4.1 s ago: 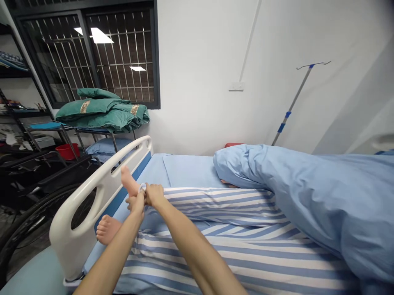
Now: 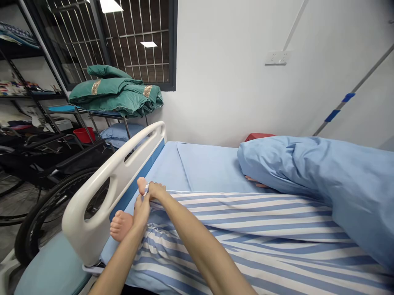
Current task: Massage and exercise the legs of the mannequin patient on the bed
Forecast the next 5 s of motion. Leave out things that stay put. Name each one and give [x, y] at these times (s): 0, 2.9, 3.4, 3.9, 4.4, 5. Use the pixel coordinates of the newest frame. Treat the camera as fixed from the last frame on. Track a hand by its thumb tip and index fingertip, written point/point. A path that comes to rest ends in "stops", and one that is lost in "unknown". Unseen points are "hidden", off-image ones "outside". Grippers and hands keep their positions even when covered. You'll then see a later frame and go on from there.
mannequin's right leg in striped pajamas: [228, 211] [300, 294] stops
mannequin's left leg in striped pajamas: [246, 266] [343, 292] outside outside [245, 290] [340, 260]
left hand: [151, 197]/[147, 192] [198, 214]/[150, 121] unknown

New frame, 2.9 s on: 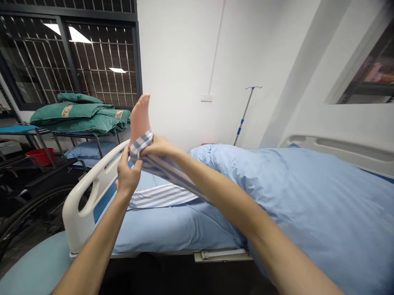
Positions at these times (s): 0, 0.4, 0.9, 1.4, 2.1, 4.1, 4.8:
mannequin's left leg in striped pajamas: [182, 180] [206, 162] [190, 202] [184, 224] [183, 175] [195, 178] [177, 193]
left hand: [140, 158]/[130, 142] [167, 125]/[157, 105] [120, 192]/[118, 182] unknown
right hand: [140, 152]/[145, 145] [175, 114]/[175, 115] [119, 191]/[126, 178] [119, 237]/[123, 218] [144, 148]/[145, 142] [151, 146]/[151, 139] unknown

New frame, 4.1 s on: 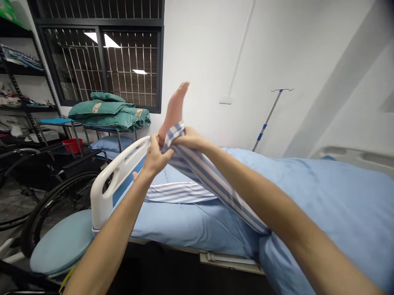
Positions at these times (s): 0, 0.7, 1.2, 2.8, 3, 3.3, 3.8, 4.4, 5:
mannequin's right leg in striped pajamas: [188, 193] [188, 193] [188, 193] [188, 193] [188, 193] [188, 193] [199, 179] [199, 173] [204, 168]
mannequin's left leg in striped pajamas: [209, 178] [191, 190] [190, 211] [198, 220] stops
left hand: [172, 149]/[163, 132] [146, 171]/[143, 155] [125, 211]/[130, 204] [121, 227]/[120, 222] unknown

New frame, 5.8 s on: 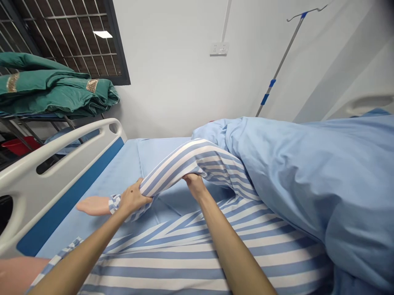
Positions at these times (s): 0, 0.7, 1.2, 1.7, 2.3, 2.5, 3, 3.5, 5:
mannequin's right leg in striped pajamas: [194, 157] [173, 180] [199, 154] [184, 163] [175, 180] [184, 165] [202, 152] [173, 181] [178, 192]
left hand: [150, 197]/[146, 185] [114, 194]/[118, 179] [158, 197]/[152, 185] [128, 193]/[127, 177] [112, 195]/[116, 180] [128, 194]/[128, 177] [161, 195]/[156, 181] [113, 196]/[115, 182] [118, 202]/[125, 183]
right hand: [185, 175]/[184, 174] [164, 194]/[166, 191] [194, 173]/[196, 172] [176, 180]/[178, 179] [165, 190]/[165, 189] [174, 180]/[175, 179] [194, 169]/[192, 161] [165, 186]/[163, 187] [154, 225]/[151, 219]

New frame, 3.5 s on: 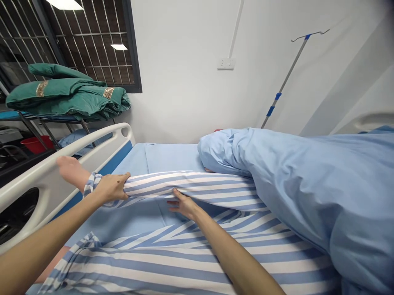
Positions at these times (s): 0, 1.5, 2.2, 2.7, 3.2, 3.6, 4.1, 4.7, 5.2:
mannequin's right leg in striped pajamas: [182, 184] [185, 195] [177, 201] stops
mannequin's left leg in striped pajamas: [188, 262] [188, 262] [188, 262] [180, 266] [185, 268] [185, 267] [217, 237] [211, 243] [188, 268]
left hand: [126, 194]/[128, 182] [128, 202]/[135, 184] [105, 255]/[116, 229] [86, 285]/[111, 245] [87, 290]/[115, 250] [73, 289]/[101, 248] [134, 271]/[143, 242] [113, 265]/[127, 232] [67, 292]/[99, 244]
right hand: [175, 189]/[171, 189] [162, 226]/[158, 221] [162, 231]/[157, 224] [158, 242]/[156, 230] outside outside outside outside outside

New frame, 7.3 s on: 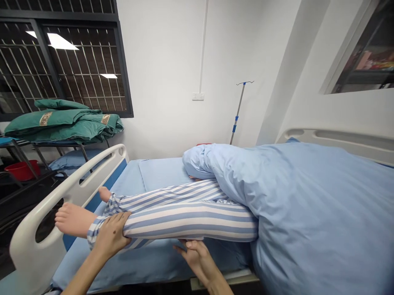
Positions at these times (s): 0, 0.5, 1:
mannequin's left leg in striped pajamas: [185, 221] [195, 216] [181, 224]
left hand: [125, 234]/[132, 214] [143, 237]/[145, 218] [119, 232]/[128, 216]
right hand: [188, 244]/[187, 237] [194, 237]/[192, 225] [179, 243]/[181, 243]

